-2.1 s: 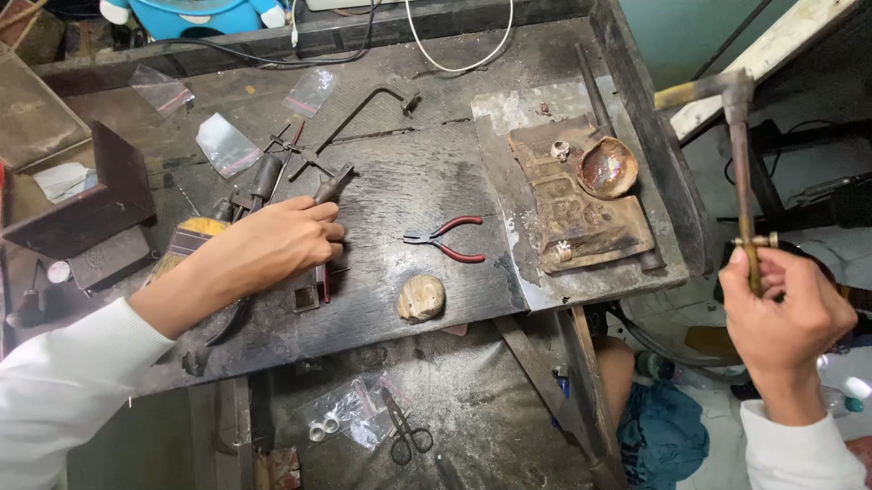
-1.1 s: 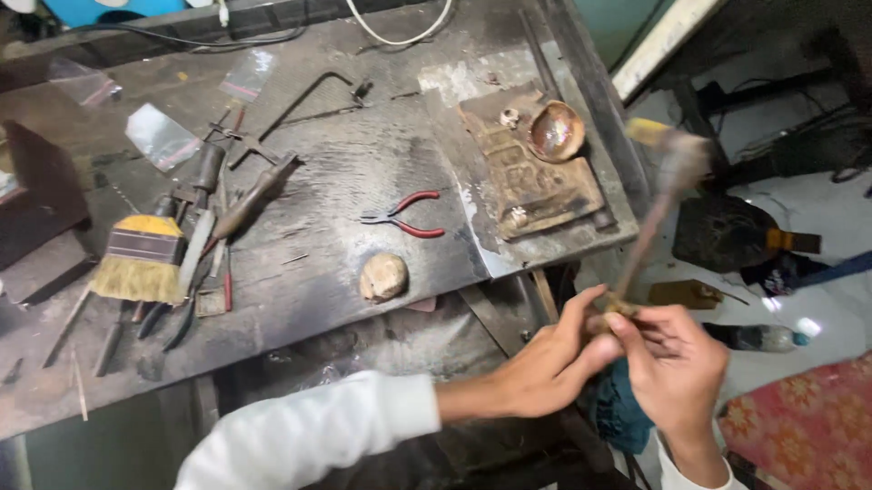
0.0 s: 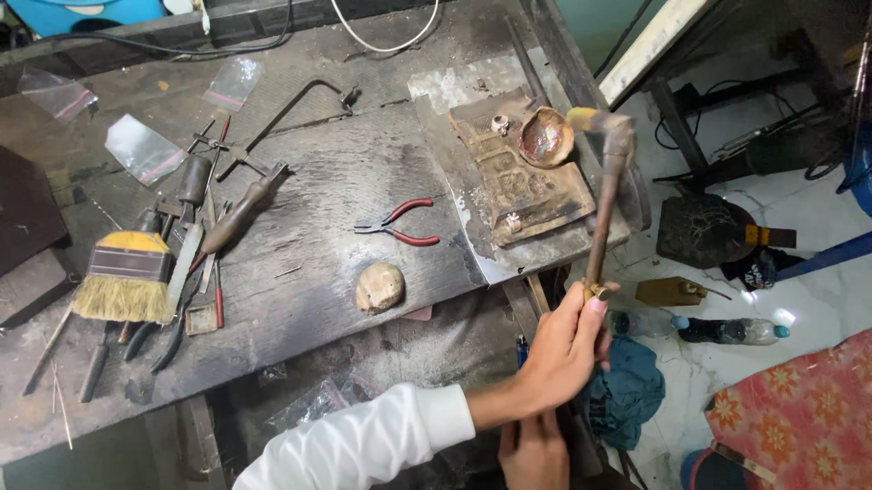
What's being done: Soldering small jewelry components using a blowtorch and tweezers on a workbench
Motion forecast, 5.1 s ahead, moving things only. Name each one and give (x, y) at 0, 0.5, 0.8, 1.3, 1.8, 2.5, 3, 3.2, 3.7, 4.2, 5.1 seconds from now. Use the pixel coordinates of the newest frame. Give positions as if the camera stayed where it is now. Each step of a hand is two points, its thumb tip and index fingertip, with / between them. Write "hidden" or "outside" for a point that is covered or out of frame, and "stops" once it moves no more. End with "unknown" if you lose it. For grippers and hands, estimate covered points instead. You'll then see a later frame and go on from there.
brass blowtorch: (601, 229) (575, 247) (592, 259) (628, 289) (611, 297) (619, 309) (590, 307) (587, 305) (593, 303) (592, 310) (587, 314)
blue lighter: (522, 351) (569, 426) (589, 457) (714, 321) (600, 236) (586, 238) (516, 341) (493, 357) stops
red-handled pliers: (396, 225) (396, 225) (396, 225) (396, 225) (396, 225) (396, 225) (396, 225) (396, 225) (396, 225) (398, 223) (319, 209)
left hand: (597, 300)/(618, 291) (588, 322)/(585, 281) (598, 337)/(577, 283) (627, 379)/(625, 346) (622, 387)/(621, 352) (625, 392)/(623, 362) (611, 387)/(604, 356) (611, 385)/(600, 354) (581, 459)/(596, 385) (369, 234)/(367, 216) (343, 296)/(332, 273)

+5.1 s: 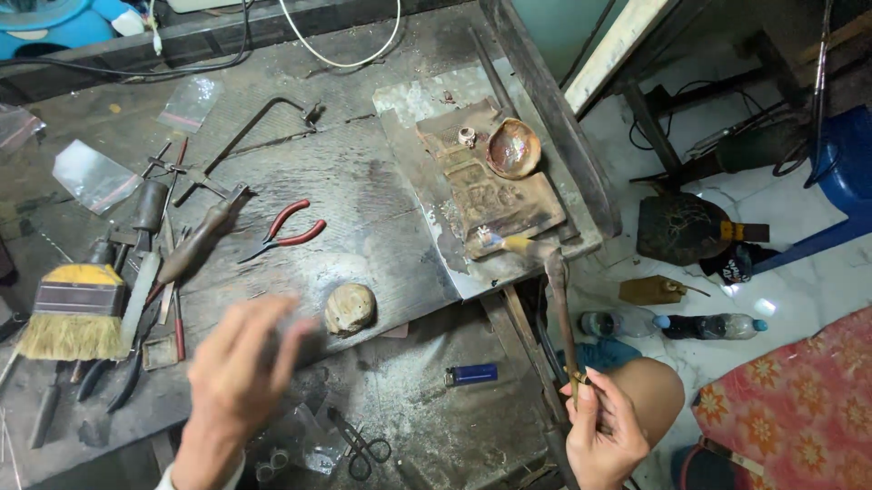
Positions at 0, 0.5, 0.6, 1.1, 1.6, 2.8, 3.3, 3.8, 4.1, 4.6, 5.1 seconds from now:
brass blowtorch: (563, 324) (570, 324) (571, 326) (572, 331) (568, 330) (574, 329) (575, 331) (581, 332) stops
left hand: (306, 323)/(294, 300) (369, 384)/(365, 359) (371, 384)/(368, 359) (383, 396)/(375, 368) (387, 403)/(379, 379) (383, 400)/(374, 376) stops
right hand: (587, 386)/(591, 372) (590, 387)/(596, 374) (590, 387)/(596, 374) (591, 389)/(594, 376) (590, 388)/(592, 377) (592, 386)/(597, 375) (597, 389)/(600, 377) (602, 391)/(604, 378) stops

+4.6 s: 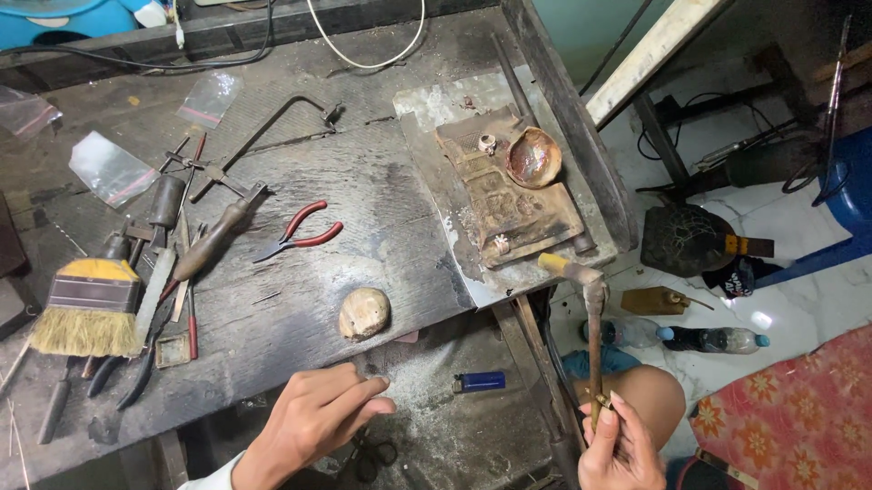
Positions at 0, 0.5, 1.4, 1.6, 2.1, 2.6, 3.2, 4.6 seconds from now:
metal tweezers: (184, 265) (184, 265) (184, 265) (184, 265) (184, 265) (184, 265) (181, 287) (147, 296)
left hand: (391, 406)/(381, 387) (393, 406)/(382, 386) (393, 405)/(381, 386) (393, 404)/(382, 385) (207, 306)/(201, 302) (184, 297)/(173, 309) (189, 296)/(163, 317) (139, 284)/(140, 305)

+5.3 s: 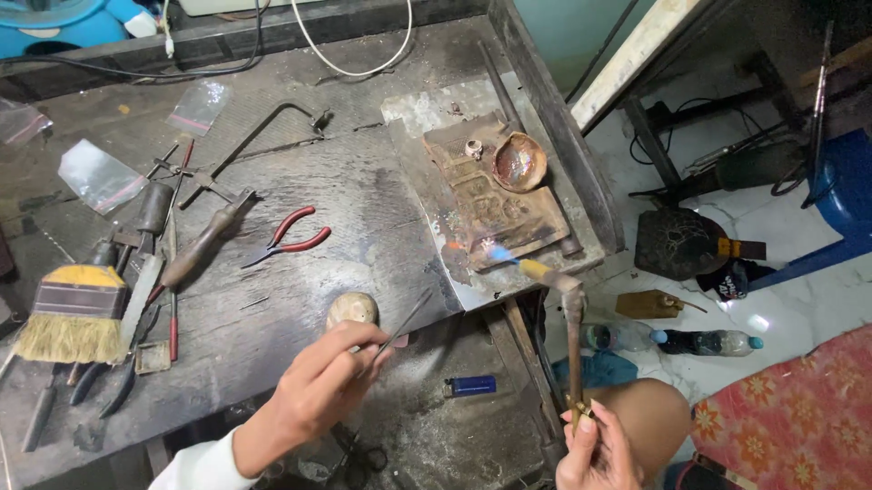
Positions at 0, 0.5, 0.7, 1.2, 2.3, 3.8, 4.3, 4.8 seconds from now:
metal tweezers: (401, 328) (409, 351) (427, 367) (406, 366) (386, 368) (398, 362) stops
left hand: (383, 356)/(359, 370) (392, 388)/(369, 394) (399, 424)/(381, 417) (385, 433)/(378, 421) (383, 394)/(358, 405) (388, 395)/(364, 405) stops

